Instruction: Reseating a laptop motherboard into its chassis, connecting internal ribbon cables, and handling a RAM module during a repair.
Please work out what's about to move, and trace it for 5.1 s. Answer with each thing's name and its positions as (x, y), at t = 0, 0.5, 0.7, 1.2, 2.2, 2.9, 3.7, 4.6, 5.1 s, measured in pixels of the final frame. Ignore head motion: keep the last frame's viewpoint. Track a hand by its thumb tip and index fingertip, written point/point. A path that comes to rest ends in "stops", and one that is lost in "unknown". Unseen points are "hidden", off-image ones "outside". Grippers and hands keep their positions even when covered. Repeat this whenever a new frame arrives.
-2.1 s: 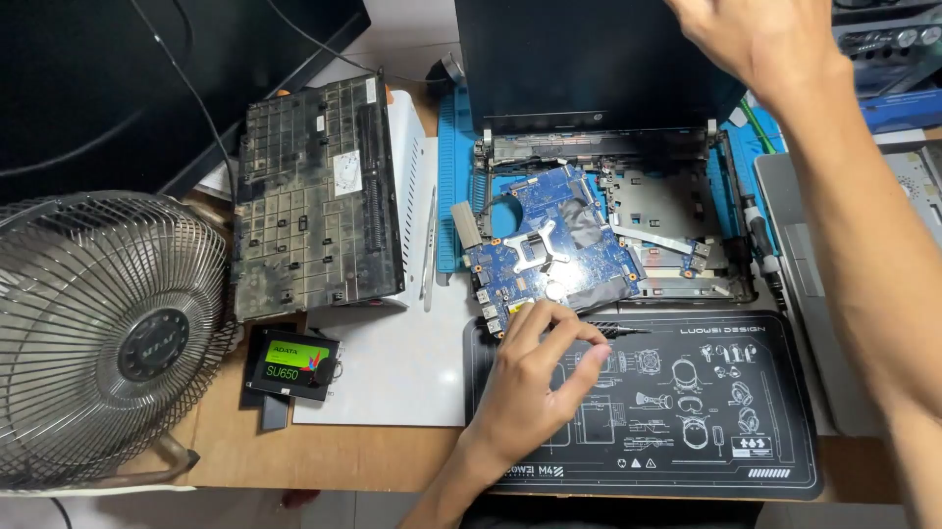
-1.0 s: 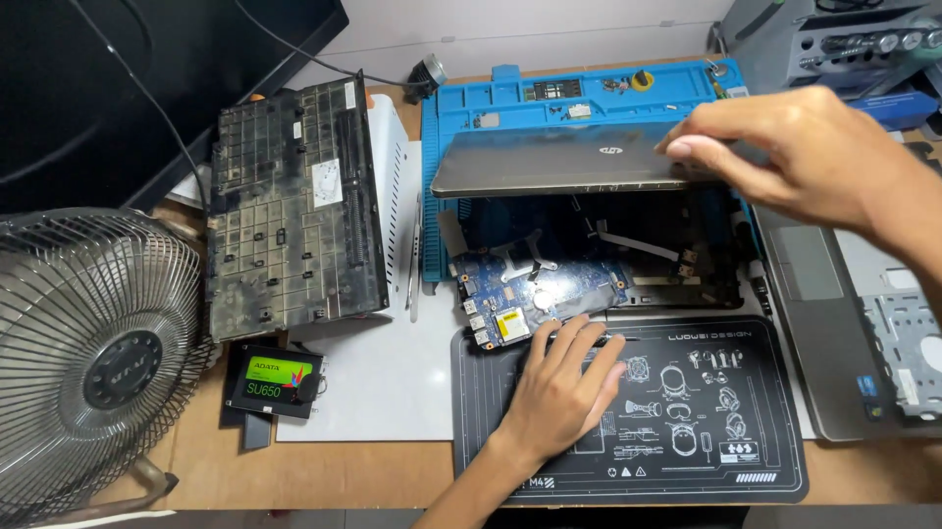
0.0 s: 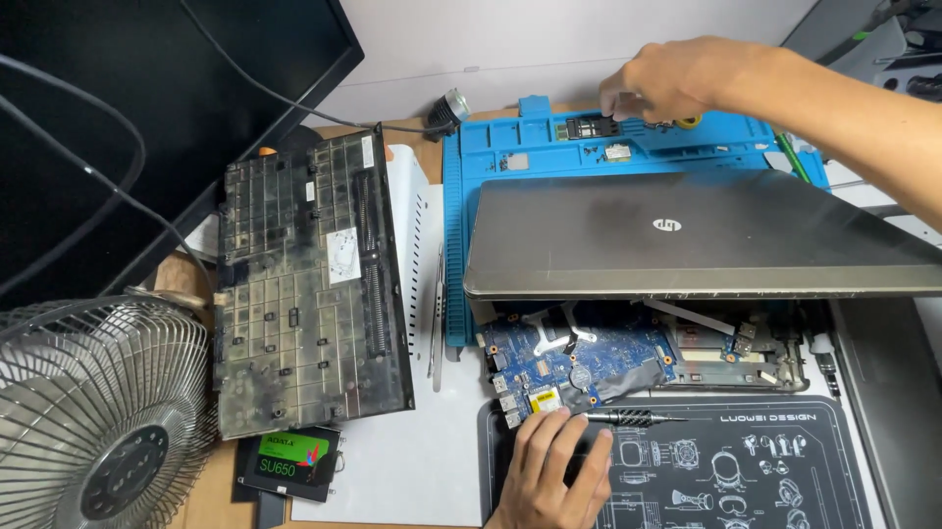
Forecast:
grey HP laptop lid with screen: (684, 235) (684, 235) (684, 235) (684, 235) (684, 235) (684, 235) (663, 242) (638, 154) (626, 112)
green RAM module: hidden hidden hidden hidden (561, 133) (603, 104) (749, 311) hidden hidden
small black plastic card: (592, 128) (592, 128) (592, 128) (587, 128) hidden (614, 156) (614, 156) hidden hidden
left hand: (602, 461)/(608, 436) (592, 462)/(609, 437) (593, 462)/(607, 437) (589, 463)/(607, 436) (592, 460)/(606, 435) (607, 470)/(616, 447) (728, 495)/(706, 406) (736, 486)/(711, 405) (733, 480)/(711, 402)
right hand: (653, 109)/(612, 111) (619, 108)/(606, 111) (614, 110)/(602, 114) (600, 124)/(560, 114) (568, 142)/(566, 128) (612, 99)/(607, 84) (722, 309)/(745, 295) unknown

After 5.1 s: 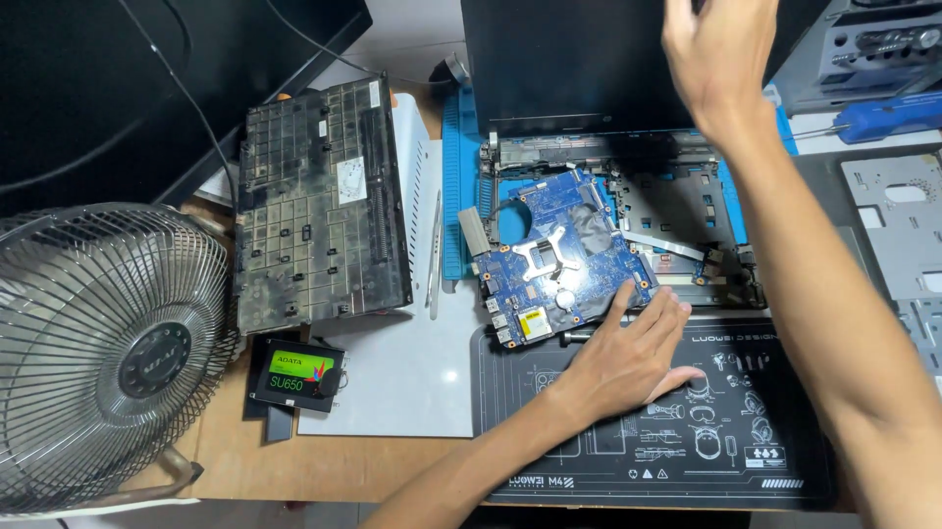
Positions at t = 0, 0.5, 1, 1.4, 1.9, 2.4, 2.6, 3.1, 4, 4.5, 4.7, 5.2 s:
grey HP laptop lid with screen: (611, 59) (640, 54) stops
blue laptop motherboard: (556, 257) (556, 257) (574, 248) (575, 243) (638, 191) (586, 199) (578, 203) (588, 208) (567, 214) stops
green RAM module: hidden (663, 165) (649, 166) (666, 164) (683, 145) (681, 152) (683, 157) (686, 151) (618, 184) (618, 184) (618, 184) (609, 182)
left hand: (703, 373)/(686, 310) (677, 352)/(667, 316) (595, 347)/(579, 227) (583, 332)/(573, 225) (620, 336)/(596, 177) (494, 200)/(578, 178) (482, 197)/(564, 177) (501, 195)/(580, 186) (516, 216)/(584, 220) (512, 219)/(581, 221) (512, 218)/(582, 219) (507, 217)/(573, 215)
right hand: outside (671, 174)/(648, 135) (655, 170)/(664, 132) (669, 164)/(677, 137) (680, 164)/(691, 136) (686, 166)/(697, 139) (690, 161)/(705, 134) (693, 153)/(711, 127) (629, 183)/(633, 164) (628, 181)/(629, 167) (628, 180)/(629, 168) (612, 199)/(620, 163)

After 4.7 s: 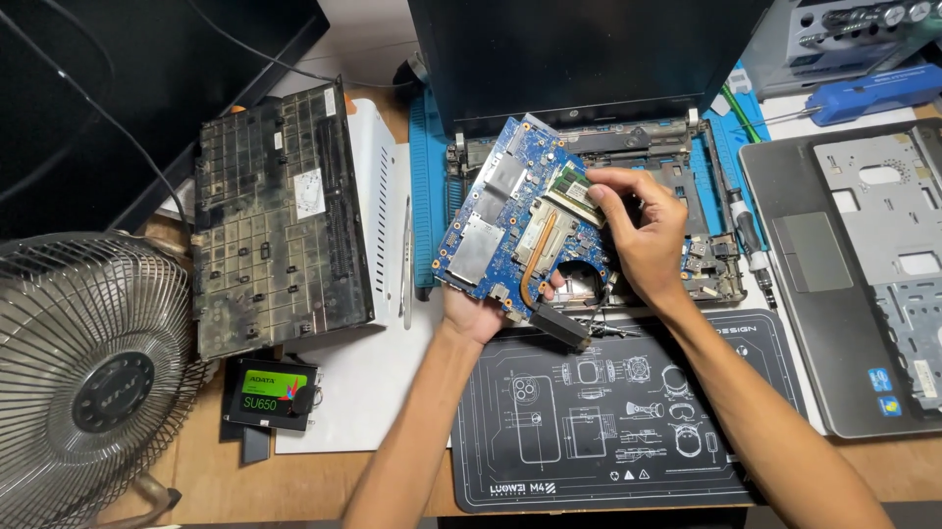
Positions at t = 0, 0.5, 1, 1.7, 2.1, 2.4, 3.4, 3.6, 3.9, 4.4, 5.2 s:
blue laptop motherboard: (525, 223) (520, 223) (516, 221) (515, 222) (513, 221) (512, 220) (504, 230) (501, 229) (501, 229) (501, 228) (532, 213)
green RAM module: (577, 188) (569, 186) (563, 185) (561, 187) (560, 187) (558, 187) (551, 193) (549, 192) (549, 192) (547, 193) (576, 171)
left hand: (472, 229)/(544, 225) (467, 227)/(535, 221) (464, 223)/(531, 220) (464, 228)/(529, 222) (465, 230)/(527, 224) (462, 230)/(526, 226) (463, 224)/(529, 232) (472, 223)/(529, 237) (474, 211)/(535, 240) (466, 224)/(537, 243) (451, 238)/(543, 207)
right hand: (587, 184)/(587, 171) (573, 204)/(578, 167) (575, 215)/(572, 167) (575, 217)/(570, 169) (574, 217)/(569, 170) (572, 216)/(568, 171) (568, 220)/(557, 179) (567, 222)/(557, 180) (567, 222)/(556, 182) (568, 221)/(558, 183) (658, 222)/(661, 152)

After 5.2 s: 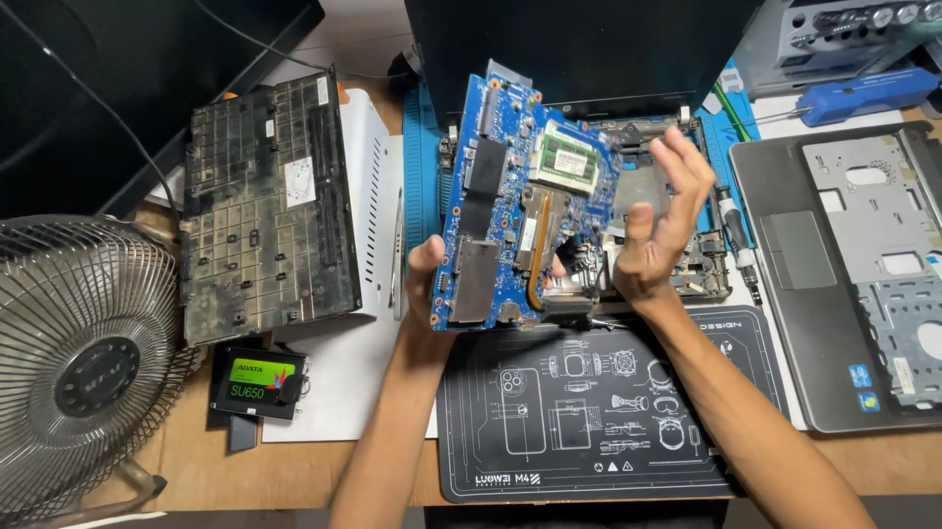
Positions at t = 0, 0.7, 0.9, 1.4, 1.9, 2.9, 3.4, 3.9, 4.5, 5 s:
blue laptop motherboard: (523, 203) (544, 141) (563, 152) (523, 167) (471, 168) (468, 297) (470, 301) (470, 304) (468, 299) (597, 233)
green RAM module: (567, 162) hidden hidden hidden (516, 107) (490, 248) (497, 253) (495, 254) (496, 252) hidden
white ribbon cable: hidden (709, 254) (710, 247) (680, 211) stops
small green circuit module with cable: hidden hidden hidden hidden hidden (619, 203) (749, 105) (734, 121) (717, 139) (717, 139)
left hand: (440, 225)/(534, 197) (518, 271)/(504, 96) (545, 278)/(525, 115) (544, 262)/(524, 141) (407, 265)/(439, 142) (376, 315)/(430, 270) (384, 324)/(471, 285) (384, 325)/(466, 282) (372, 318)/(421, 264) (581, 351)/(602, 236)
right hand: (646, 214)/(651, 144) (546, 216)/(546, 195) (599, 188)/(596, 187) (552, 238)/(565, 225) (534, 255)/(541, 246) (595, 181)/(599, 188) (799, 111)/(785, 95) (653, 145)/(669, 116) (617, 145)/(599, 195) (653, 137)/(583, 173)

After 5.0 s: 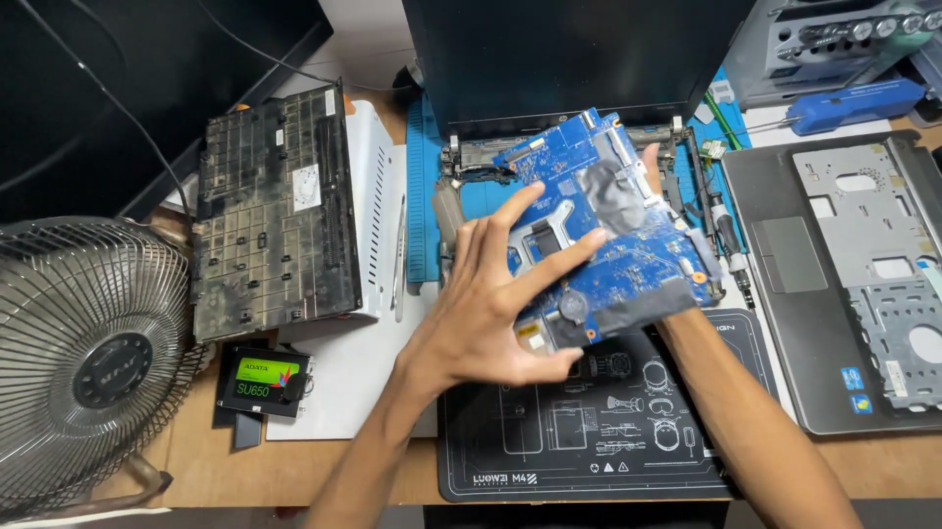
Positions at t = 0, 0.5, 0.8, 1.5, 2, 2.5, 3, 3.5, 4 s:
blue laptop motherboard: (592, 235) (539, 219) (526, 218) (526, 223) (529, 227) (533, 239) (535, 244) (533, 241) (521, 229)
black display cable: (483, 173) (479, 164) (478, 160) (475, 154) (485, 151) (480, 139) (488, 151) (477, 144) (467, 123)
left hand: (578, 349)/(596, 237) (522, 308)/(551, 214) (510, 208)/(507, 145) (468, 148)/(472, 160) (476, 147)/(487, 154) (481, 136)/(490, 144) (498, 172)/(497, 155) (485, 151)/(483, 146) (478, 135)/(482, 130)
right hand: (646, 146)/(581, 180) (579, 187)/(576, 207) (573, 184)/(559, 177) (586, 190)/(575, 191) (592, 195)/(582, 192) (591, 203)/(582, 174) (584, 201)/(572, 167) (587, 201)/(574, 166) (574, 204)/(576, 170)

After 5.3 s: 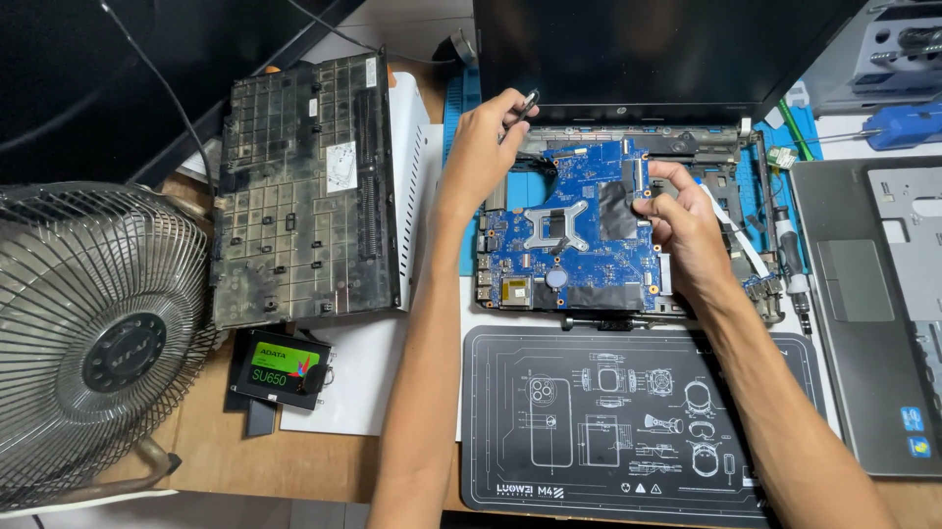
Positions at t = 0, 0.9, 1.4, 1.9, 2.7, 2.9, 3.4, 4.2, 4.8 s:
black display cable: (521, 110) (521, 110) (522, 112) (522, 111) (529, 110) (531, 112) (529, 112) (536, 126) (526, 148)
left hand: (529, 125)/(535, 116) (527, 123)/(530, 118) (528, 125)/(532, 120) (529, 126)/(532, 121) (534, 127)/(539, 125) (535, 128)/(540, 122) (530, 126)/(540, 122) (540, 136)/(552, 123) (501, 136)/(500, 125)
right hand: (643, 205)/(640, 173) (632, 203)/(635, 180) (637, 191)/(638, 174) (634, 195)/(640, 180) (638, 199)/(640, 189) (650, 190)/(643, 187) (624, 206)/(621, 197) (590, 185)/(592, 146) (552, 152)/(551, 139)

